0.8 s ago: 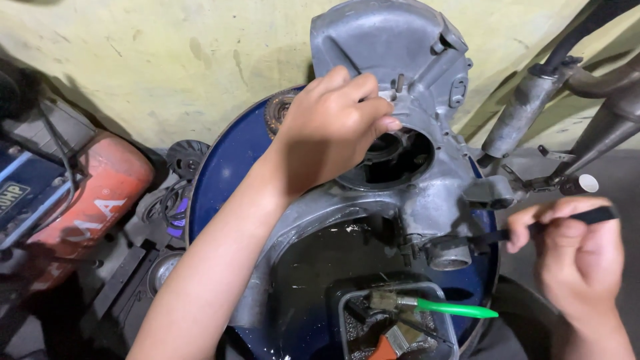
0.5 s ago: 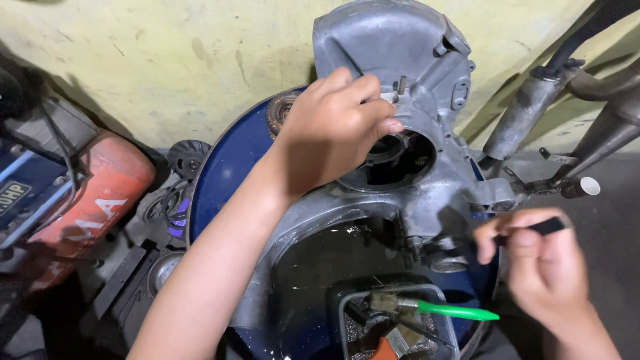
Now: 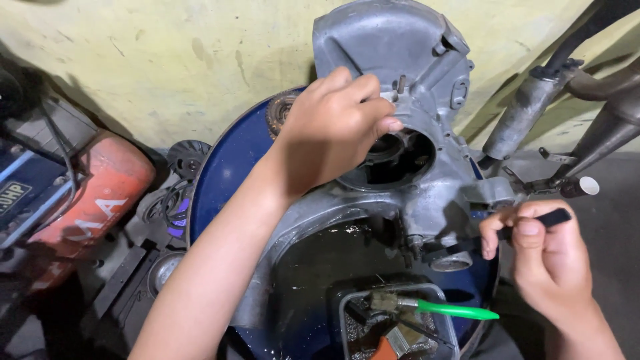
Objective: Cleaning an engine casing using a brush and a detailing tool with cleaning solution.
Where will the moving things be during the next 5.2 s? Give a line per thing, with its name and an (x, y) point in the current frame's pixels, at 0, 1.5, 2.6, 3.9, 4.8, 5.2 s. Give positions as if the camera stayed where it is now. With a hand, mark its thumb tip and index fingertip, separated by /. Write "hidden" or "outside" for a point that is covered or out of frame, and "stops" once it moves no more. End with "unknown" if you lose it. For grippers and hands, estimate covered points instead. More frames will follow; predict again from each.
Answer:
black detailing brush: (500, 235) (512, 237) (509, 192) (512, 197) (504, 239) (503, 239)
right hand: (532, 223)/(527, 224) (569, 240)/(539, 227) (538, 189)/(544, 187) (543, 194)/(556, 193) (526, 251)/(531, 235) (522, 255)/(517, 221)

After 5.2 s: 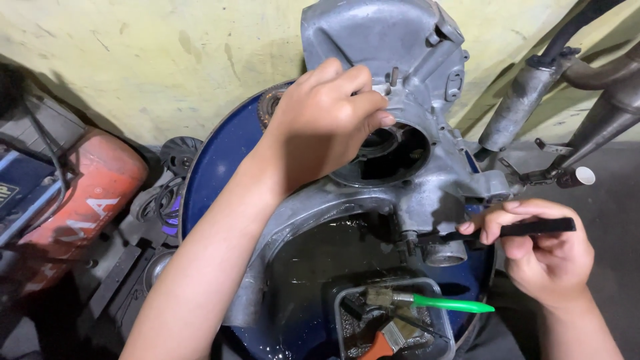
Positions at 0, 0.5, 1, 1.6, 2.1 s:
black detailing brush: (498, 231) (514, 223) (470, 236) stops
right hand: (517, 247)/(513, 213) (540, 234)/(564, 173) (482, 242)/(473, 221) (481, 244)/(496, 211) (472, 242)/(478, 221)

